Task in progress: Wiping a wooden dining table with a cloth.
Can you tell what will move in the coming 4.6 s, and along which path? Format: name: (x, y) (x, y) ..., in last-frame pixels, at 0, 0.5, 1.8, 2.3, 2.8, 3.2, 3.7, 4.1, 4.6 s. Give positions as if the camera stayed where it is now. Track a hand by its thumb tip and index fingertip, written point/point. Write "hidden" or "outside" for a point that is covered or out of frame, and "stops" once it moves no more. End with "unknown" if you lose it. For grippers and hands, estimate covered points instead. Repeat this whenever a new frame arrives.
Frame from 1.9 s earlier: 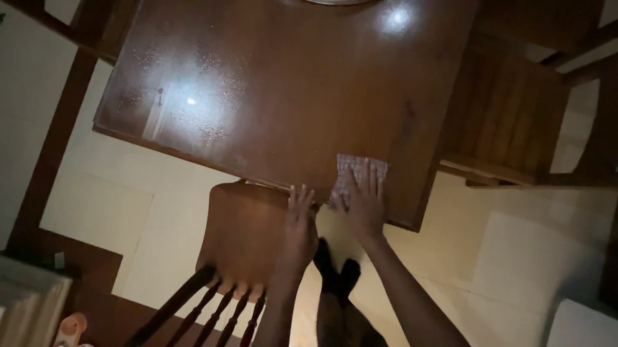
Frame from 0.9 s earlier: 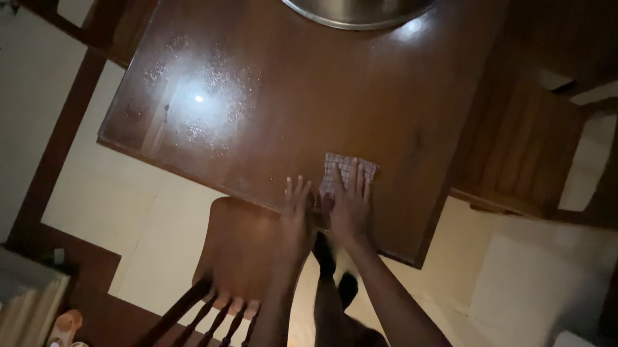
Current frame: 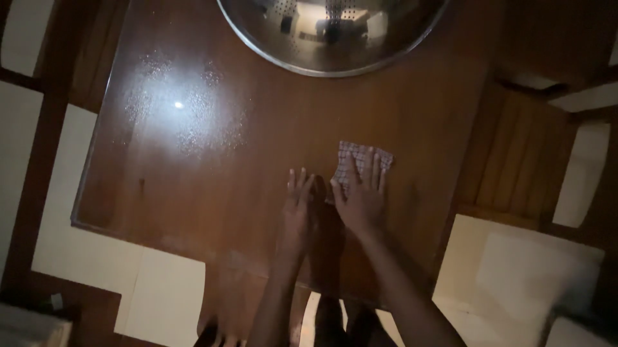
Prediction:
red and white checkered cloth: (362, 171) (365, 140) (354, 123) (360, 114) (359, 111) (348, 116) (343, 130) stops
left hand: (310, 204)/(311, 175) (308, 179)/(308, 150) (299, 172)/(302, 137) (300, 176)/(299, 136) (299, 175)/(298, 137) (295, 177)/(298, 139) (297, 173)/(297, 144) (298, 181)/(291, 144) (292, 184)/(289, 147)
right hand: (334, 180)/(352, 153) (337, 148)/(356, 120) (328, 133)/(344, 102) (333, 123)/(349, 95) (332, 120)/(349, 90) (320, 125)/(338, 96) (315, 141)/(333, 112) stops

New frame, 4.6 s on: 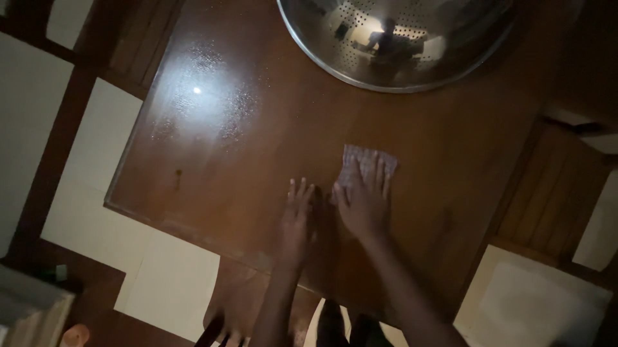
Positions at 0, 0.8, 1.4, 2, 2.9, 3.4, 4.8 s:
red and white checkered cloth: (366, 173) (356, 174) (357, 172) (353, 168) (349, 198) (344, 182) (343, 215)
left hand: (309, 220)/(312, 185) (306, 219)/(307, 188) (303, 220)/(307, 193) (303, 228)/(302, 199) (297, 231)/(298, 202) (296, 242)/(296, 206) (289, 249)/(288, 222)
right hand: (337, 184)/(357, 157) (328, 182)/(347, 156) (328, 180)/(348, 152) (327, 179)/(345, 150) (323, 212)/(336, 180) (318, 197)/(332, 165) (320, 230)/(329, 199)

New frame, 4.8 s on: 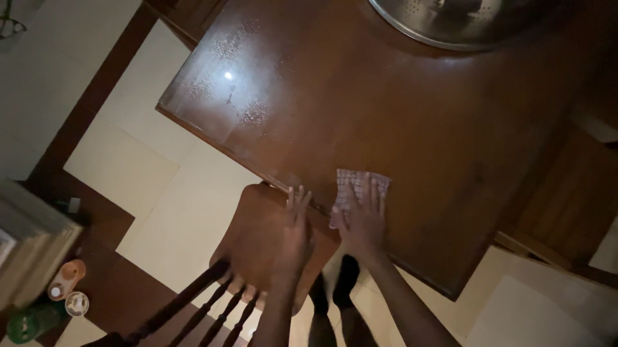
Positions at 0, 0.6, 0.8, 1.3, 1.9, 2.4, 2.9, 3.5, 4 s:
red and white checkered cloth: (360, 197) (346, 186) (342, 194) (345, 215) (314, 296) outside outside outside outside
left hand: (302, 222)/(308, 193) (300, 227)/(308, 198) (300, 230)/(306, 200) (290, 250)/(293, 213) (261, 314)/(284, 290) outside outside outside outside
right hand: (335, 209)/(349, 180) (323, 199)/(334, 170) (330, 206)/(331, 183) (336, 233)/(336, 208) (347, 288)/(316, 268) outside outside outside outside/(18, 342)

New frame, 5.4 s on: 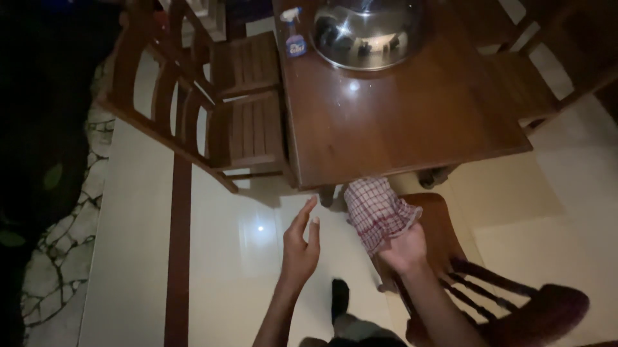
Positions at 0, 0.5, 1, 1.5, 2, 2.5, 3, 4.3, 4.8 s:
red and white checkered cloth: (380, 213) (383, 175) (390, 130) (409, 102) (411, 83) (402, 69) (400, 74) (398, 72) (395, 81)
left hand: (315, 219)/(314, 198) (327, 164)/(328, 148) (344, 110)/(347, 100) (371, 83)/(372, 75) (377, 60)/(377, 56) (374, 59)/(377, 51) (373, 58)/(375, 51) (369, 72)/(370, 63) (371, 68)/(372, 62)
right hand: (408, 206)/(380, 194) (406, 172)/(387, 161) (419, 128)/(397, 118) (429, 98)/(413, 92) (426, 79)/(412, 77) (391, 73)/(396, 63) (387, 76)/(394, 67) (386, 76)/(389, 66) (383, 84)/(387, 76)

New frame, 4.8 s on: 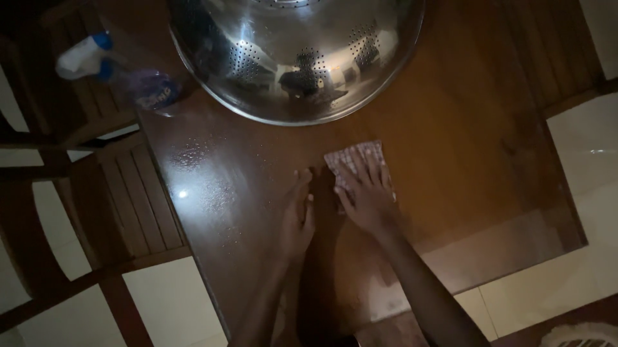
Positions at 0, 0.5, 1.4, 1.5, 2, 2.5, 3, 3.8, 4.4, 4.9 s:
red and white checkered cloth: (360, 174) (360, 178) (365, 175) (369, 188) (377, 189) (375, 194) (372, 200) (374, 234) (372, 234) (370, 225)
left hand: (309, 196)/(307, 173) (315, 204)/(313, 180) (319, 213)/(317, 192) (321, 214)/(317, 193) (321, 218)/(321, 196) (316, 235)/(319, 211) (317, 243)/(319, 221) (313, 248)/(313, 225) (316, 254)/(314, 230) (318, 253)/(314, 229)
right hand: (339, 189)/(342, 160) (339, 191)/(342, 164) (342, 188)/(346, 159) (347, 203)/(352, 174) (353, 202)/(359, 173) (351, 205)/(356, 176) (349, 209)/(355, 181) (352, 244)/(356, 218) (350, 245)/(354, 217) (349, 236)/(351, 208)

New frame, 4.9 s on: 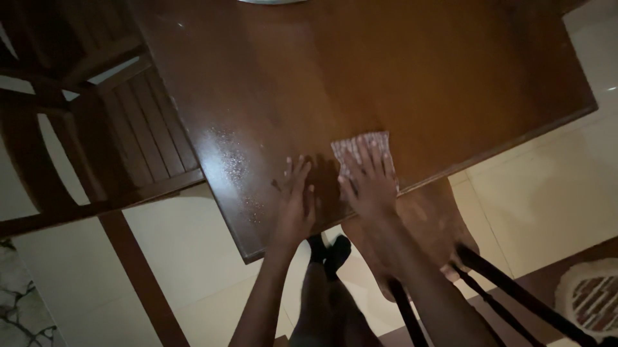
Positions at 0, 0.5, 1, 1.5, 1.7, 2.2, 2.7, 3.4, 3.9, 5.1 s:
red and white checkered cloth: (364, 166) (367, 145) (356, 100) (331, 40) (322, 33) (304, 54) (298, 61) (303, 61) (302, 79) (313, 90)
left hand: (311, 188)/(308, 163) (310, 165)/(308, 138) (292, 118)/(292, 90) (260, 77)/(257, 48) (251, 75)/(247, 46) (249, 79)/(243, 49) (244, 80)/(240, 50) (247, 88)/(242, 60) (248, 98)/(245, 71) (255, 120)/(245, 92)
right hand: (342, 177)/(346, 149) (343, 152)/(349, 123) (331, 107)/(340, 76) (303, 49)/(313, 14) (295, 43)/(304, 8) (279, 67)/(284, 35) (275, 76)/(279, 44) (278, 74)/(286, 43) (278, 91)/(283, 60) (292, 103)/(294, 73)

